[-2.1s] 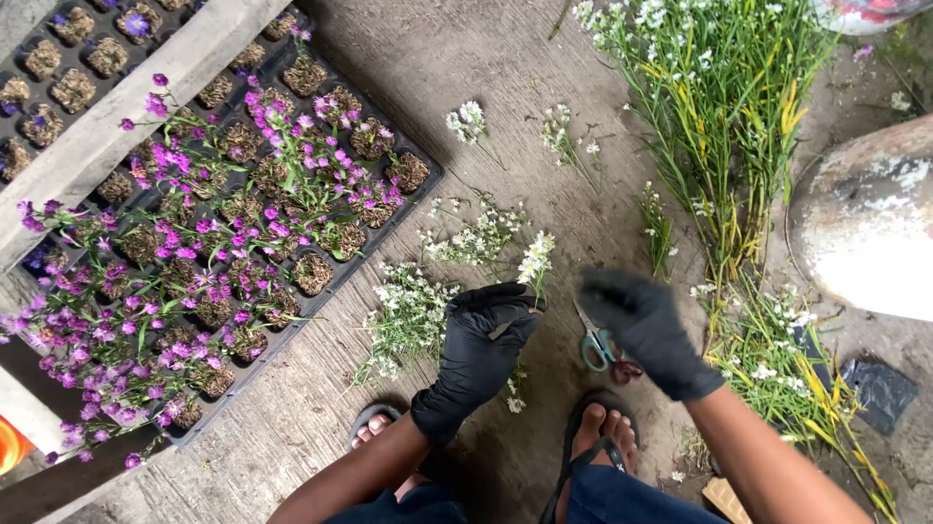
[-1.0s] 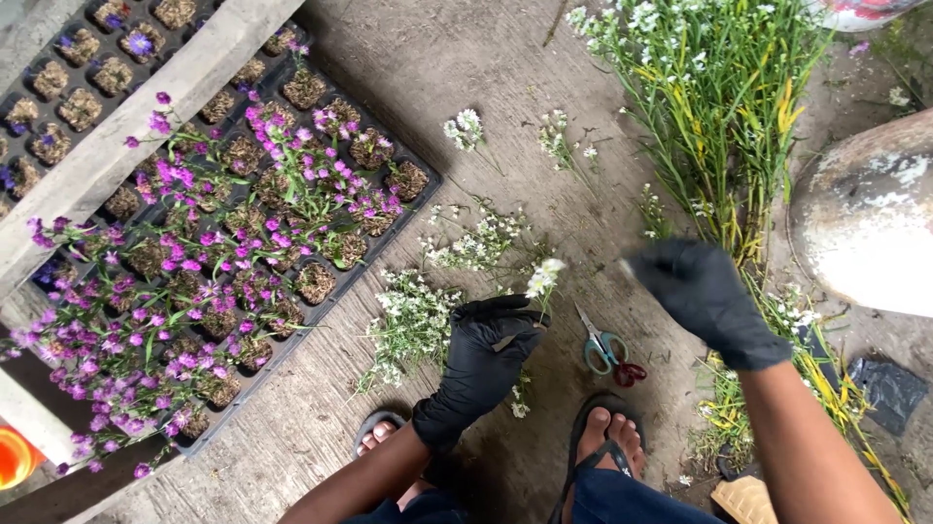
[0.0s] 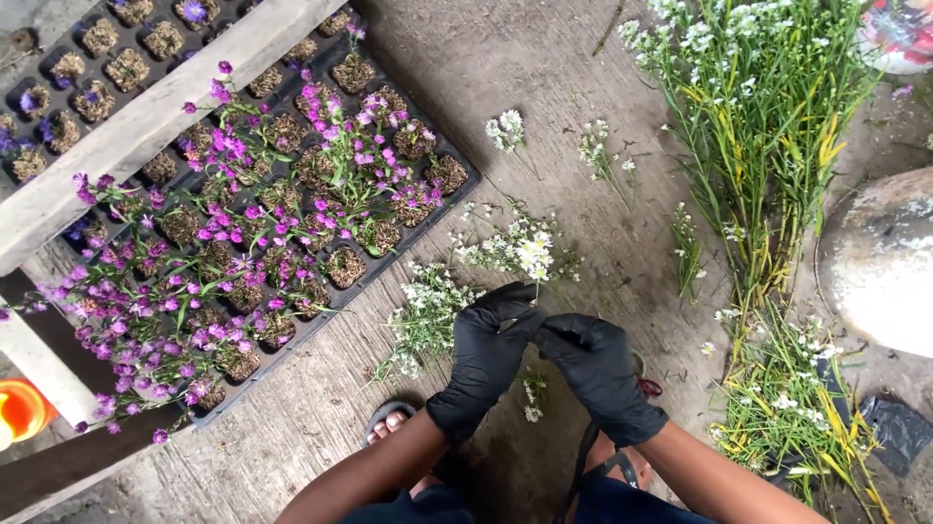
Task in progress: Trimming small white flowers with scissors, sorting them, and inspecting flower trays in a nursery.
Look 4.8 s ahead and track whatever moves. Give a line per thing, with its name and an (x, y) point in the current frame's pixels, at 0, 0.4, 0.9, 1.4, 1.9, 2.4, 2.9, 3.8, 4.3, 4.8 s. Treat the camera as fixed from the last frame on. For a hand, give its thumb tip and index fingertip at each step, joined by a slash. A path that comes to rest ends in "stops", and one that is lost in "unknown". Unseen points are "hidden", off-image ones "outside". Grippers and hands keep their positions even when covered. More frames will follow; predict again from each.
white flower sprig: (535, 261) (531, 265) (536, 218) (518, 251) (525, 158) hidden hidden hidden hidden hidden
white flower sprig: hidden hidden hidden hidden hidden hidden hidden hidden (439, 288) (464, 262)
left hand: (545, 309)/(541, 302) (542, 310)/(521, 287) (485, 297)/(471, 273) (470, 297)/(480, 275) (467, 304)/(489, 307) (426, 318)/(441, 309) (379, 304)/(407, 300) (366, 331)/(371, 322) (374, 327)/(376, 321) (400, 318)/(402, 311)
right hand: (533, 330)/(537, 325) (539, 313)/(541, 314) (539, 299)/(538, 294) (528, 333)/(522, 332) (550, 215)/(562, 242) (549, 176)/(556, 190) (553, 250)/(553, 243) (452, 316)/(458, 303) (473, 303)/(478, 298) (486, 306)/(489, 305)

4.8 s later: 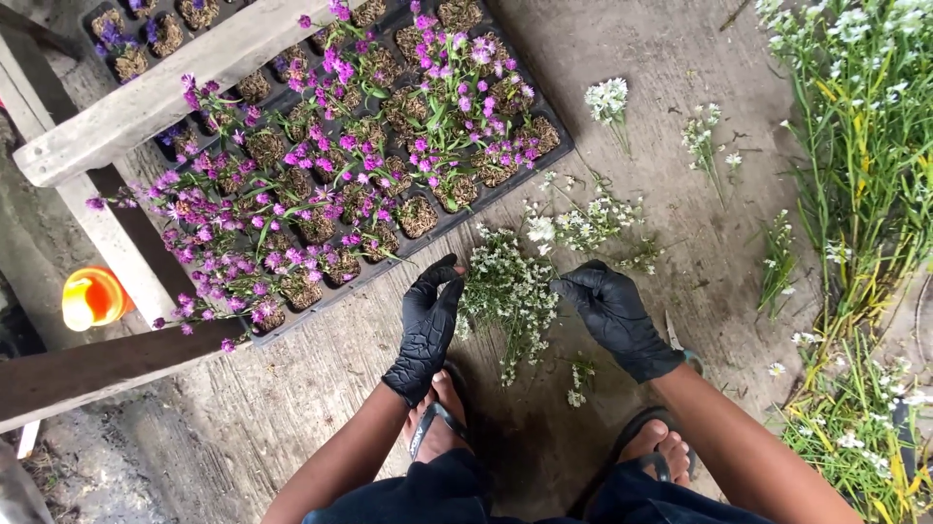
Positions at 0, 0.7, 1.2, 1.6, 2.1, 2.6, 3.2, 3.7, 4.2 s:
white flower sprig: (541, 233) (546, 221) (702, 147) hidden hidden hidden hidden hidden hidden
white flower sprig: hidden hidden hidden hidden hidden (581, 297) (684, 172) stops
right hand: (555, 282)/(557, 282) (563, 278)/(560, 288) (679, 224)/(694, 216) (599, 277)/(600, 266) (538, 281)/(535, 268) (609, 258)/(609, 256) (718, 235)/(706, 258) (585, 285)/(583, 276) (581, 301)/(587, 296)

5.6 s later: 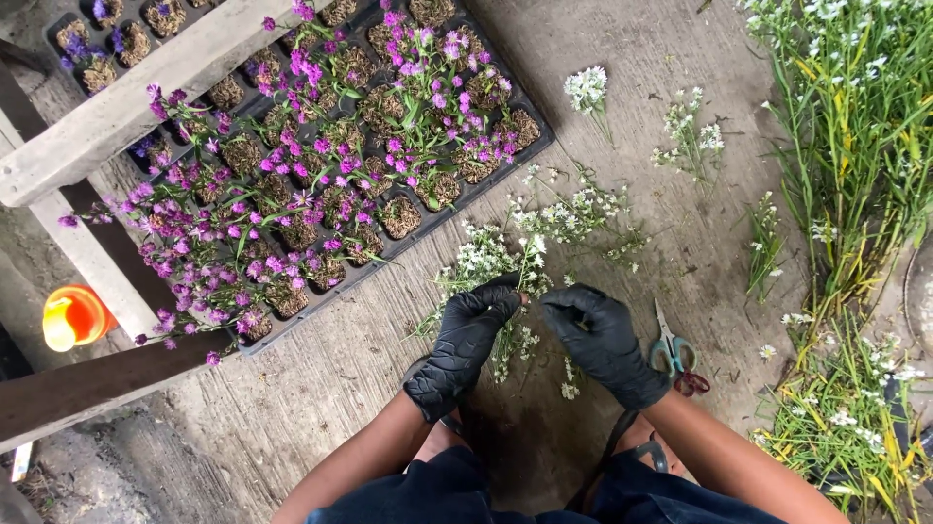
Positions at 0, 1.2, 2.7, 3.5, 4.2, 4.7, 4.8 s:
teal-handled scissors: (669, 345) (669, 345) outside hidden hidden hidden hidden
left hand: (525, 298)/(527, 297) (541, 304)/(534, 290) outside outside outside outside outside
right hand: (541, 309)/(545, 295) (576, 321)/(575, 299) outside unknown

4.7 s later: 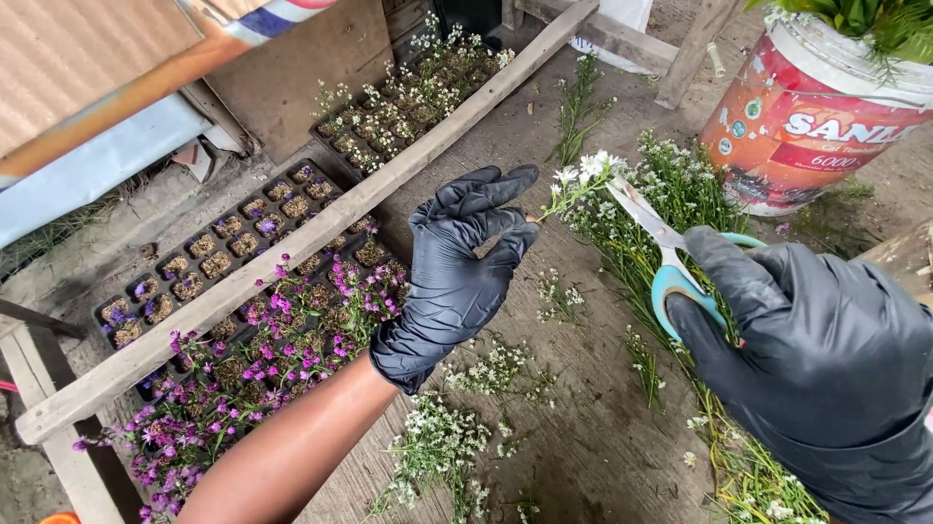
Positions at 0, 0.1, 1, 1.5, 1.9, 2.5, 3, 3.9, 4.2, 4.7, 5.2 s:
teal-handled scissors: (676, 253) (682, 251) (674, 248) (685, 247) (681, 246) (689, 242) (649, 381) (626, 465) stops
white flower sprig: (586, 176) (587, 175) (587, 178) (591, 179) (591, 178) (589, 182) (580, 180) (525, 182) (472, 194) (402, 202) (411, 197)
left hand: (536, 222)/(534, 219) (534, 222)/(535, 217) (540, 231)/(513, 179) (539, 225)/(541, 219) (539, 223)/(542, 221) (535, 230)/(537, 224) (537, 226)/(531, 217) (485, 249)/(474, 231) (457, 267)/(443, 241) (381, 256)/(374, 240) (408, 250)/(403, 240)
right hand: (677, 283)/(696, 226) (686, 281)/(704, 225) (678, 279)/(689, 223) (692, 275)/(700, 224) (683, 271)/(693, 221) (695, 275)/(705, 223) (641, 380)/(640, 375) (590, 417)/(594, 413) (536, 334)/(536, 328) (505, 316)/(517, 316) (513, 312)/(518, 316)

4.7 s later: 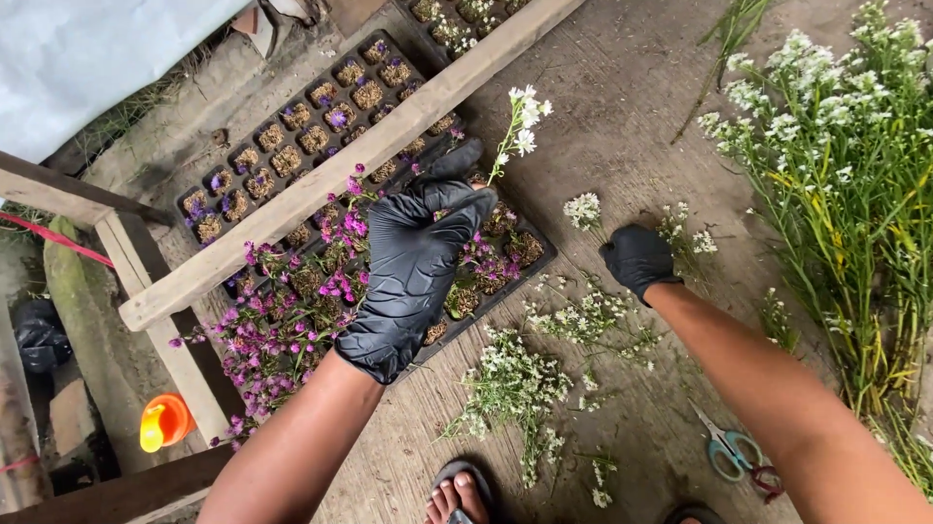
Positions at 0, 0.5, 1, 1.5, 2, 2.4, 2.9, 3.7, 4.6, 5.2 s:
small bunch of white flowers: (585, 213) (594, 210) (754, 142) (789, 145) (765, 153) (780, 160) (815, 167) (777, 182) (856, 200) outside
white flower sprig: (523, 121) (533, 112) (630, 97) (665, 127) hidden hidden hidden hidden hidden hidden
left hand: (486, 199)/(478, 175) (520, 190)/(513, 173) (616, 191)/(609, 170) (657, 221)/(644, 192) (665, 232)/(648, 192) (671, 233)/(654, 202) (681, 241)/(664, 207) (666, 243)/(660, 218) (726, 251)/(713, 220) (758, 251)/(756, 229)
right hand: (601, 250)/(614, 251) (611, 247)/(616, 251) (663, 217)/(667, 207) (649, 223)/(647, 222) (646, 229)/(644, 220) (646, 232)/(640, 221) (651, 240)/(643, 231) (664, 257)/(653, 251) (720, 465)/(732, 450) (713, 450)/(722, 441)

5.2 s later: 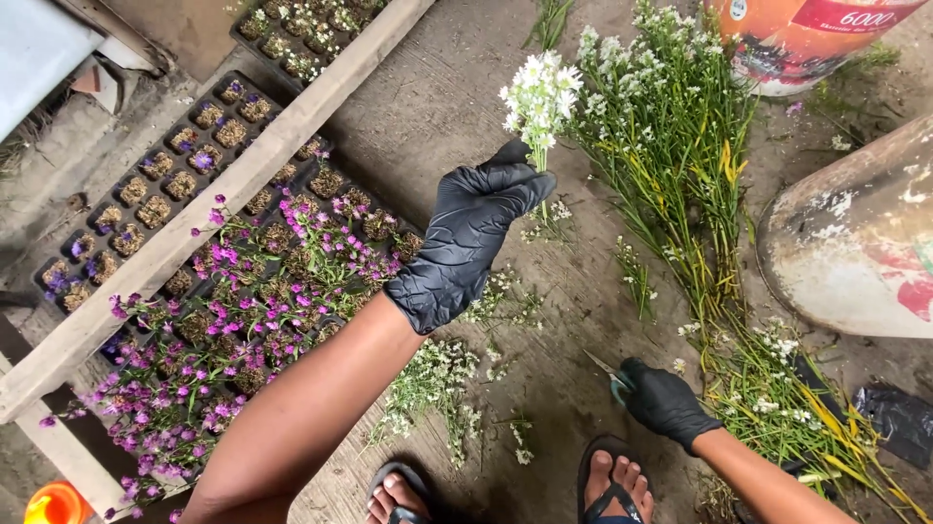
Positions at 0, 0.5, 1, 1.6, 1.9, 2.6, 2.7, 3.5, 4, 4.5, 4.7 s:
teal-handled scissors: (617, 378) (669, 277) (629, 247) (668, 257) (670, 259) (804, 298) (831, 311) (850, 357) (609, 379) (574, 399) (574, 399)
small bunch of white flowers: (541, 100) (563, 119) (574, 128) (614, 142) (620, 147) (757, 204) (786, 218) (811, 262) (746, 195) (676, 219) (671, 223)
left hand: (548, 190)/(544, 173) (552, 204)/(542, 186) (559, 216)/(552, 194) (586, 230)/(584, 209) (595, 231)/(591, 211) (716, 269)/(711, 257) (739, 280)/(732, 268) (766, 311)/(761, 306) (717, 268)/(713, 254) (643, 276)/(642, 263) (635, 283)/(640, 262)
right hand: (613, 386)/(621, 376) (683, 305)/(658, 265) (635, 268)/(624, 234) (665, 273)/(683, 269) (664, 275)/(696, 276) (780, 309)/(834, 326) (794, 322)/(869, 341) (805, 361)/(893, 355) (610, 391)/(616, 393) (635, 266)/(700, 193) (623, 261)/(638, 185)

